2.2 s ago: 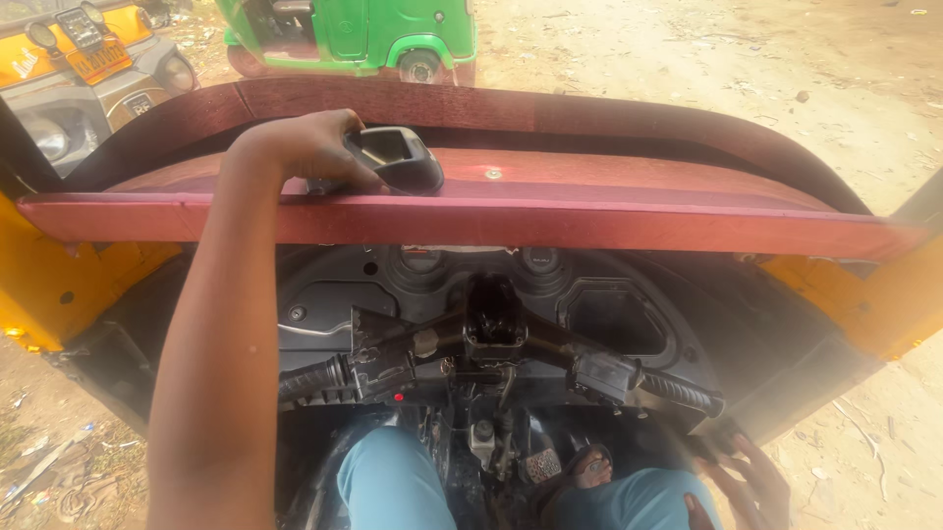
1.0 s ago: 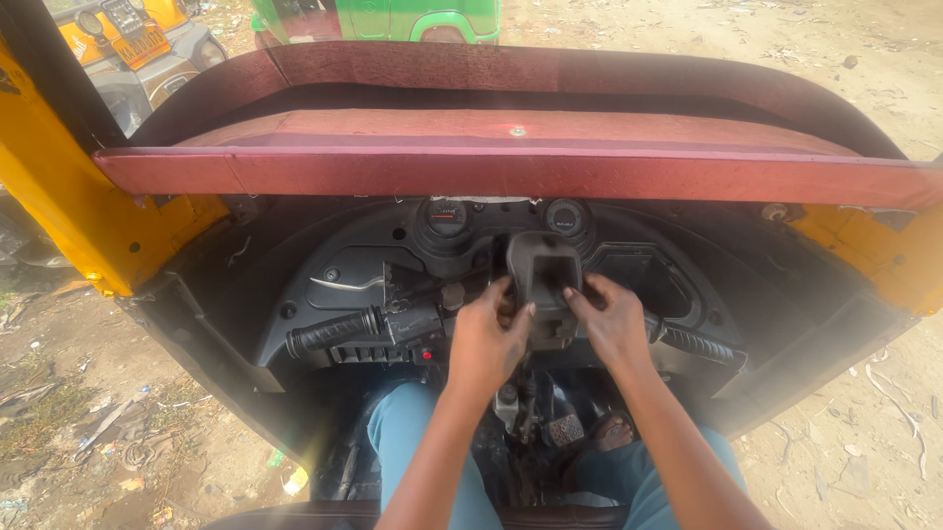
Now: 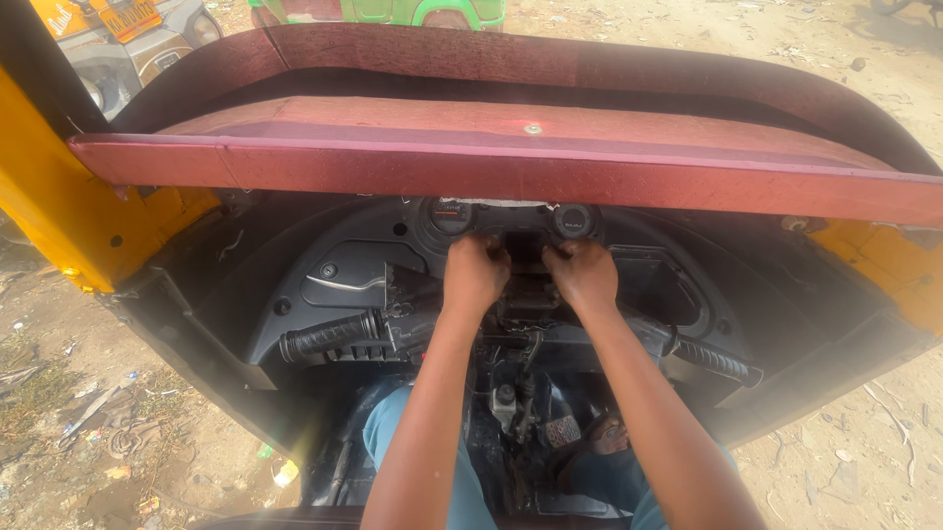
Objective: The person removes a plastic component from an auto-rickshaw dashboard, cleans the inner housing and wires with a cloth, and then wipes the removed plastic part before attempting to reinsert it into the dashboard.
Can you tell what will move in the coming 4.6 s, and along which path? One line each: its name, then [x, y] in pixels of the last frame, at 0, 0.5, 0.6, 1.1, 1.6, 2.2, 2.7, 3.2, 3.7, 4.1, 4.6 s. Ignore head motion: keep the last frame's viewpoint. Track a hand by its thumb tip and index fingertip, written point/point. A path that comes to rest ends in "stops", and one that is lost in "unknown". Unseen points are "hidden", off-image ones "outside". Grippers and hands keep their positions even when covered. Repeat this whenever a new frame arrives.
black plastic handlebar cover: [526, 274] [523, 272] [522, 273] [538, 269] [530, 290] [542, 280] [545, 282] [546, 277] stops
left hand: [500, 254]/[499, 251] [501, 249]/[496, 244] [501, 249]/[496, 244] [535, 241]/[518, 209] [542, 249]/[527, 240] [542, 245]/[531, 235] [541, 247]/[532, 233] [539, 245]/[532, 236] [536, 244]/[528, 233] stops
right hand: [546, 249]/[553, 257] [544, 250]/[556, 256] [543, 251]/[557, 257] [558, 251]/[566, 256] [630, 312]/[610, 291] [677, 176]/[668, 168] [642, 175]/[638, 174] [643, 171]/[640, 165] [695, 237]/[698, 233] [575, 293]/[579, 288] [565, 297]/[574, 293]

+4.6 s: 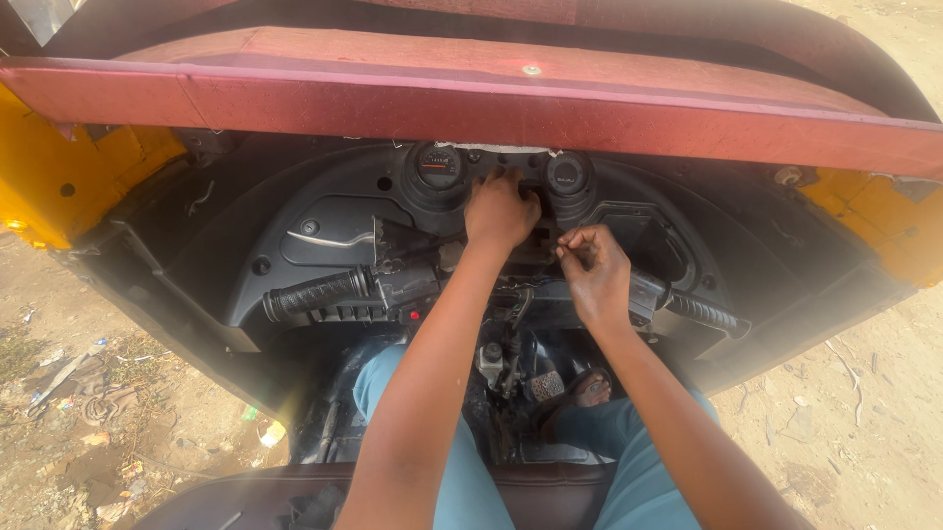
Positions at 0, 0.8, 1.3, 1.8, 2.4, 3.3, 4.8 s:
right hand: [560, 249]/[570, 245] [552, 254]/[561, 257] [558, 258]/[565, 262] [552, 256]/[551, 247] stops

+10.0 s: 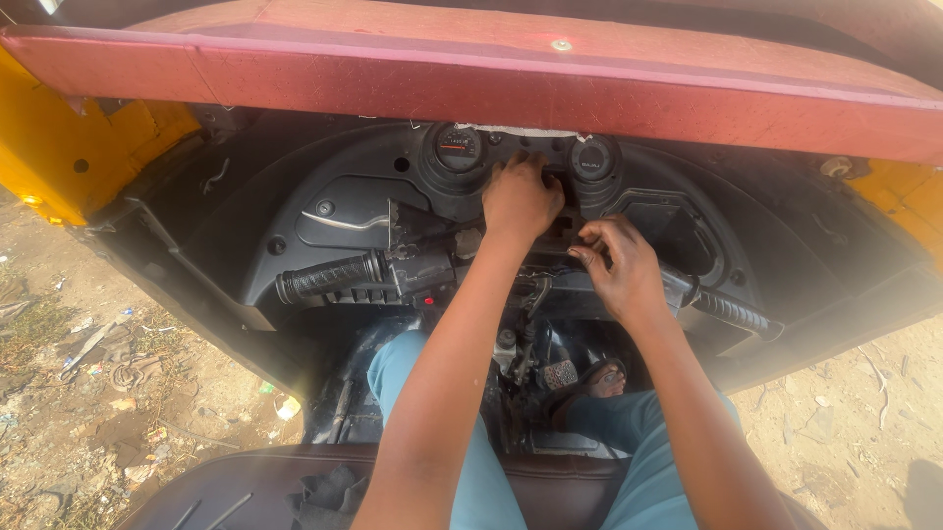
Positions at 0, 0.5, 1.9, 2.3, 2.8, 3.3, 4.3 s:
left hand: [548, 182]/[544, 163] [551, 187]/[543, 163] [552, 186]/[550, 166] [552, 186]/[547, 169] [550, 176]/[544, 165] [540, 156]/[545, 159] [459, 213]/[464, 189]
right hand: [575, 251]/[584, 235] [584, 248]/[583, 233] [677, 117]/[684, 114] [638, 108]/[623, 106] [666, 23]/[672, 8] [559, 242]/[556, 229] [523, 248]/[515, 240]

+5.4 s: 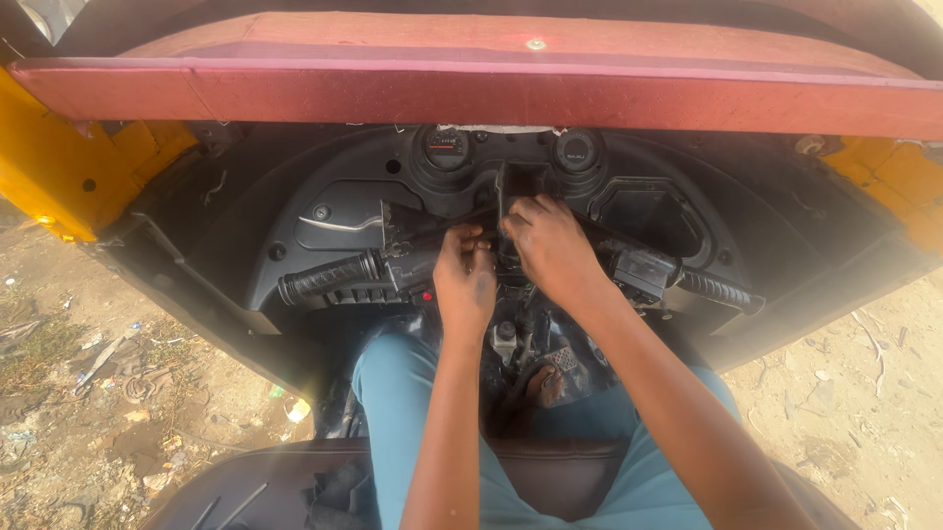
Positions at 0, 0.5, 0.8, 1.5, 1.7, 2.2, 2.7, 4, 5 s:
left hand: [479, 252]/[479, 230] [467, 244]/[470, 224] [447, 237]/[456, 226] [485, 236]/[490, 224] [495, 245]/[495, 228] [498, 243]/[496, 224] [502, 243]/[498, 226] [494, 246]/[491, 225] [510, 239]/[497, 225]
right hand: [515, 232]/[509, 228] [511, 234]/[510, 226] [511, 231]/[510, 224] [524, 250]/[508, 234] [517, 242]/[515, 236] [508, 234]/[511, 229] [509, 236]/[509, 221] [503, 234]/[505, 224] [563, 205]/[539, 172]

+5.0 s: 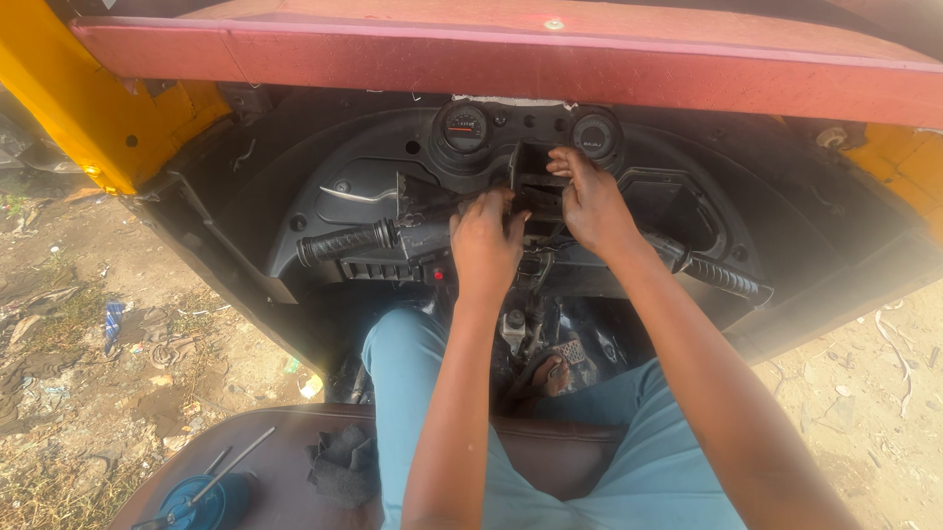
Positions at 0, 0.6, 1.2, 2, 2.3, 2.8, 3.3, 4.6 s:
left hand: [522, 215]/[511, 201] [521, 209]/[513, 206] [517, 207]/[512, 209] [517, 204]/[512, 207] [517, 205]/[513, 203] [483, 239]/[484, 214] [353, 320]/[348, 302] [524, 207]/[517, 202]
right hand: [577, 186]/[555, 152] [579, 193]/[557, 162] [577, 191]/[554, 164] [576, 192]/[553, 165] [577, 190]/[555, 165] [578, 193]/[555, 167] [536, 209]/[546, 170] [568, 218]/[576, 207]

